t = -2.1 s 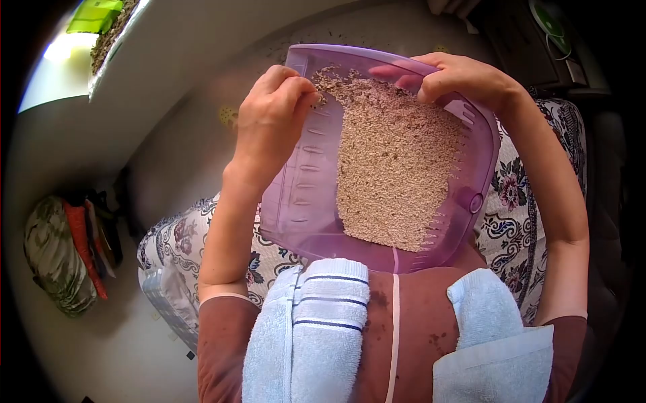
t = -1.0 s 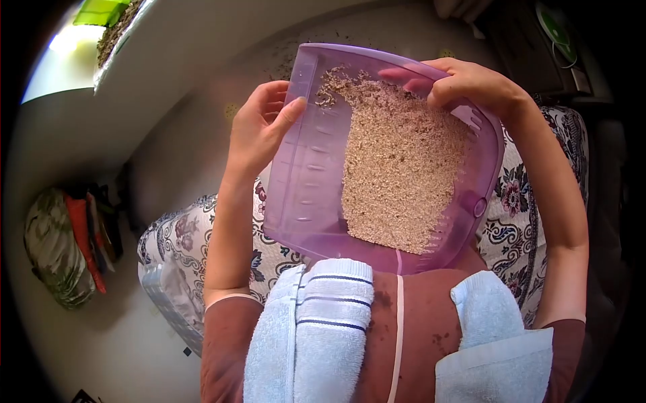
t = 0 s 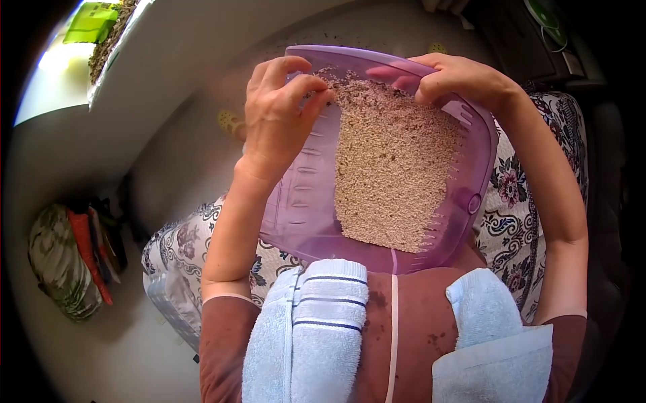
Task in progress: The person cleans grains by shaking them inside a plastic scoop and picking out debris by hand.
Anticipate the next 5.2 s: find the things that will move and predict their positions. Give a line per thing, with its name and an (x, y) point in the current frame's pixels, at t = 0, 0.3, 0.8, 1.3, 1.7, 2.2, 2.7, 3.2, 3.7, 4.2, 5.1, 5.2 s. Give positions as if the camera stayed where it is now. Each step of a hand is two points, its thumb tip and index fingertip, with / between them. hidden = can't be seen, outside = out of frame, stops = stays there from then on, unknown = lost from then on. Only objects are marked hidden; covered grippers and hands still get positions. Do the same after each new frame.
purple plastic scoop with grains: (378, 161) (376, 161) (375, 161) (374, 162) (374, 163) (374, 163) (378, 162) (378, 161) (377, 162) (386, 156) (369, 105) (354, 105)
left hand: (323, 92)/(320, 83) (306, 86)/(303, 81) (311, 92)/(314, 76) (298, 82)/(310, 76) (319, 98)/(319, 82) (327, 95)/(326, 85) (322, 86)/(322, 81) (202, 55)/(194, 39) (333, 111)/(336, 103) (203, 109)/(195, 97) (275, 99)/(290, 86) (258, 101)/(278, 92)

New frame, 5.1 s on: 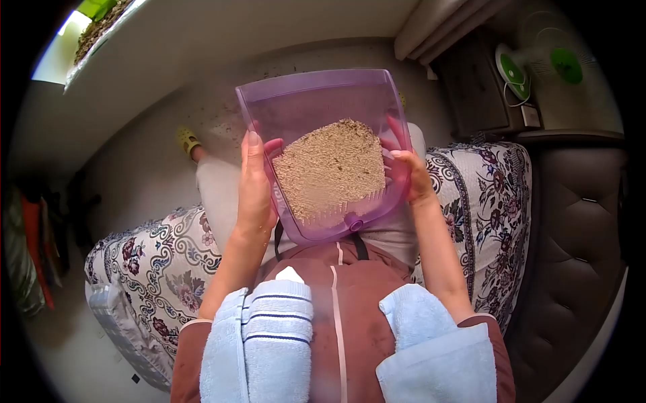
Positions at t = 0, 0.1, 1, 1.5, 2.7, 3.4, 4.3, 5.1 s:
purple plastic scoop with grains: (327, 153) (313, 151) (293, 153) (286, 153) (286, 159) (301, 154) (291, 155) (300, 153)
left hand: (246, 137)/(259, 125) (228, 133)/(246, 126) (220, 140)/(239, 134) (212, 141)/(231, 136) (212, 155)/(230, 149) (227, 151)/(241, 144) (215, 158)/(231, 151) (226, 164)/(242, 156)
right hand: (395, 154)/(381, 126) (375, 156)/(379, 123) (342, 160)/(350, 127) (335, 157)/(341, 128) (333, 155)/(338, 130) (359, 139)/(355, 120) (348, 134)/(343, 117) (354, 114)/(342, 107)

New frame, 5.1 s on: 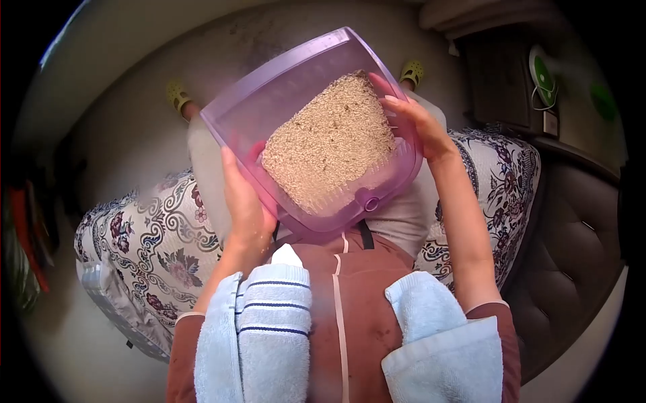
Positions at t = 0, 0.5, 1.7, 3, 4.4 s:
purple plastic scoop with grains: (316, 136) (342, 197) (344, 224) (341, 221) (333, 217)
left hand: (224, 148)/(242, 132) (305, 151)/(337, 134) (293, 139)/(324, 126) (298, 152)/(326, 140) (273, 162)/(272, 141)
right hand: (387, 99)/(370, 83) (407, 140)/(366, 106) (398, 171)/(355, 120) (392, 173)/(344, 121) (382, 173)/(343, 119)

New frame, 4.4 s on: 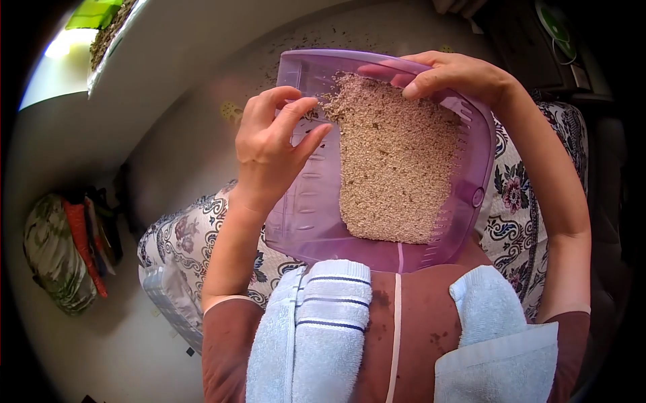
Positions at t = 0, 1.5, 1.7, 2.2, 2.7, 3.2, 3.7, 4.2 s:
left hand: (317, 123)/(311, 101) (327, 116)/(333, 100) (326, 118)/(330, 109) (303, 116)/(309, 102) (307, 122)/(310, 117) (325, 99)/(321, 93) (276, 81)/(250, 61) (319, 101)/(290, 63)
right hand: (408, 102)/(369, 78) (423, 102)/(385, 76) (423, 100)/(386, 73) (415, 95)/(382, 75) stops

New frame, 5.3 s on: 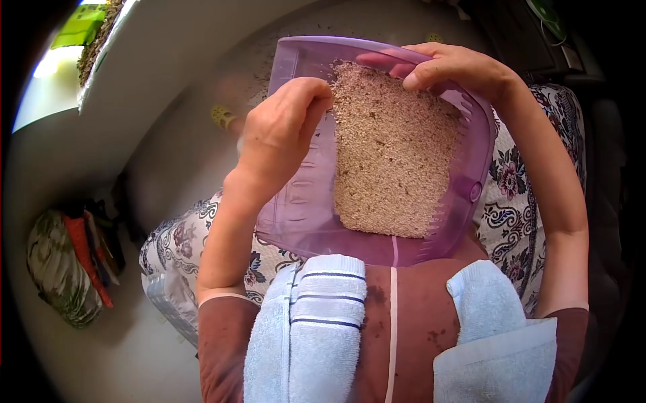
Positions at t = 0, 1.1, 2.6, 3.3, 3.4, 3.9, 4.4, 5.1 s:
purple plastic scoop with grains: (374, 153) (383, 151) (388, 157) (381, 155) (383, 155) (391, 151) (399, 151) (402, 159)
left hand: (326, 105)/(324, 96) (373, 144)/(380, 137) (383, 134)/(393, 120) (345, 179)/(350, 167) (349, 177)/(351, 166) (361, 173)/(372, 168) (359, 180)/(371, 171) (422, 209)/(426, 205)
right hand: (408, 89)/(369, 67) (419, 87)/(374, 61) (423, 93)/(379, 64) (420, 91)/(376, 64) (421, 90)/(379, 63) (441, 94)/(392, 63) (453, 94)/(408, 59) (452, 94)/(409, 67)

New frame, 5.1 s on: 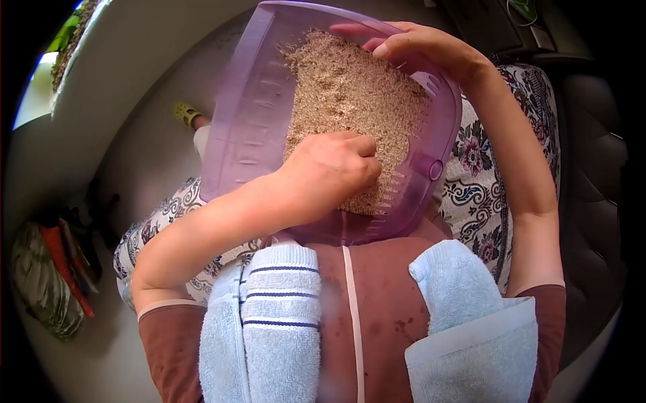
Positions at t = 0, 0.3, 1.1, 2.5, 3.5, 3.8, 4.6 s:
purple plastic scoop with grains: (333, 127) (326, 124) (325, 123) (324, 125) (328, 124) (326, 123) (305, 58)
left hand: (364, 179)/(367, 175) (336, 132)/(347, 141) (327, 137)/(337, 131) (313, 137)/(313, 127) (297, 113)/(316, 124) (319, 151)/(320, 143) (196, 90)/(223, 71)
right hand: (377, 54)/(338, 38) (379, 55)/(341, 35) (379, 57)/(341, 36) (372, 53)/(335, 39) (379, 59)/(339, 35) (378, 58)/(338, 38) (371, 19)/(362, 1)

